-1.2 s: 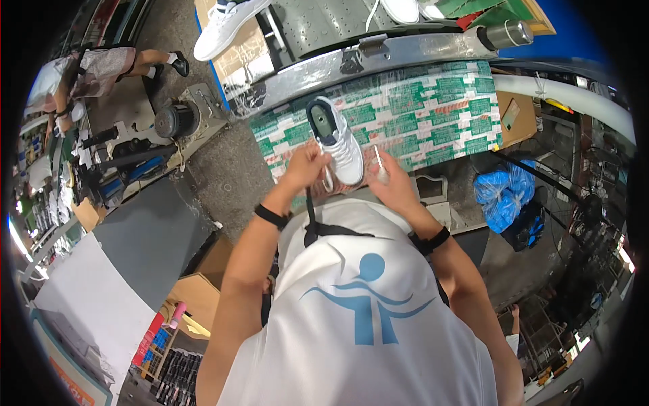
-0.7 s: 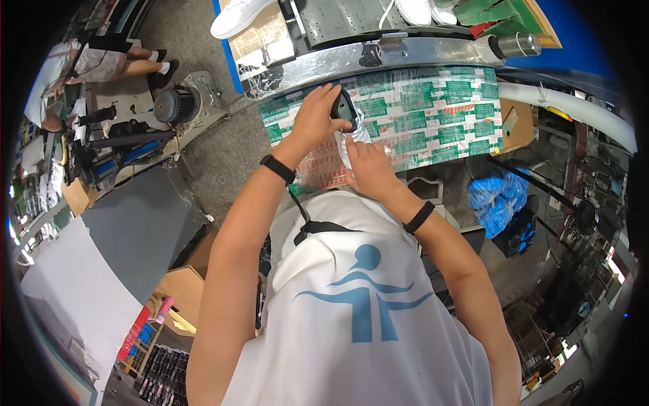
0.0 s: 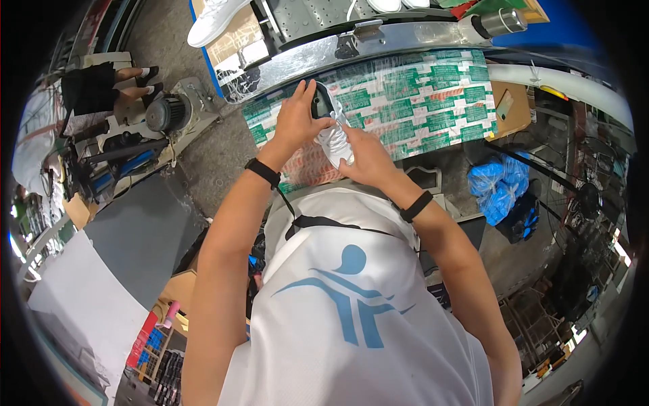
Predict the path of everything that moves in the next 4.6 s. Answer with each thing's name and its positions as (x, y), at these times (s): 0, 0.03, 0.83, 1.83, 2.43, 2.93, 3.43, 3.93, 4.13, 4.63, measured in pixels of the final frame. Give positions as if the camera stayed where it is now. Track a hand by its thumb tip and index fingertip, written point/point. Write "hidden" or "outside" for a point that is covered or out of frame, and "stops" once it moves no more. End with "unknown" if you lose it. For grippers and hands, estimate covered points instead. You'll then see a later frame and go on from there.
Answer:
white sneaker with dark green lining: (332, 127) (332, 127) (344, 131) (344, 132) (333, 141) (339, 140) (343, 143) (337, 146) stops
small whitish hand tool: hidden hidden hidden hidden (366, 184) (333, 181) (350, 188) (369, 196) (366, 187) (371, 192)
left hand: (330, 122)/(312, 81) (331, 123)/(312, 81) (338, 127)/(329, 89) (340, 113)/(335, 97) (330, 140)/(301, 105) (331, 137)/(303, 101) (335, 142)/(310, 107) stops
right hand: (343, 161)/(346, 126) (344, 161)/(347, 126) (373, 168)/(369, 138) (377, 171)/(370, 145) (361, 186)/(351, 153) (325, 192)/(327, 159) (345, 192)/(340, 160) (360, 199)/(357, 166) (363, 185)/(357, 155) (366, 188)/(360, 158)

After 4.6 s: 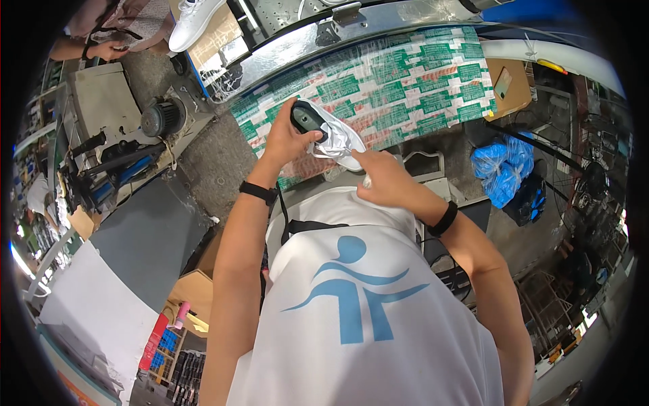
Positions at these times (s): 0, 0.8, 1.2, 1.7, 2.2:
white sneaker with dark green lining: (329, 134) (248, 87) (189, 31) stops
white sneaker with dark green lining: outside outside outside outside (307, 122)
small whitish hand tool: (367, 182) hidden hidden hidden (395, 134)
left hand: (324, 135)/(299, 99) (249, 104)/(217, 71) (264, 3)/outside outside (318, 130)/(288, 121)
right hand: (362, 179)/(354, 148) (361, 139)/(360, 112) (377, 135)/(383, 123) (377, 135)/(383, 123) (390, 114)/(384, 117)

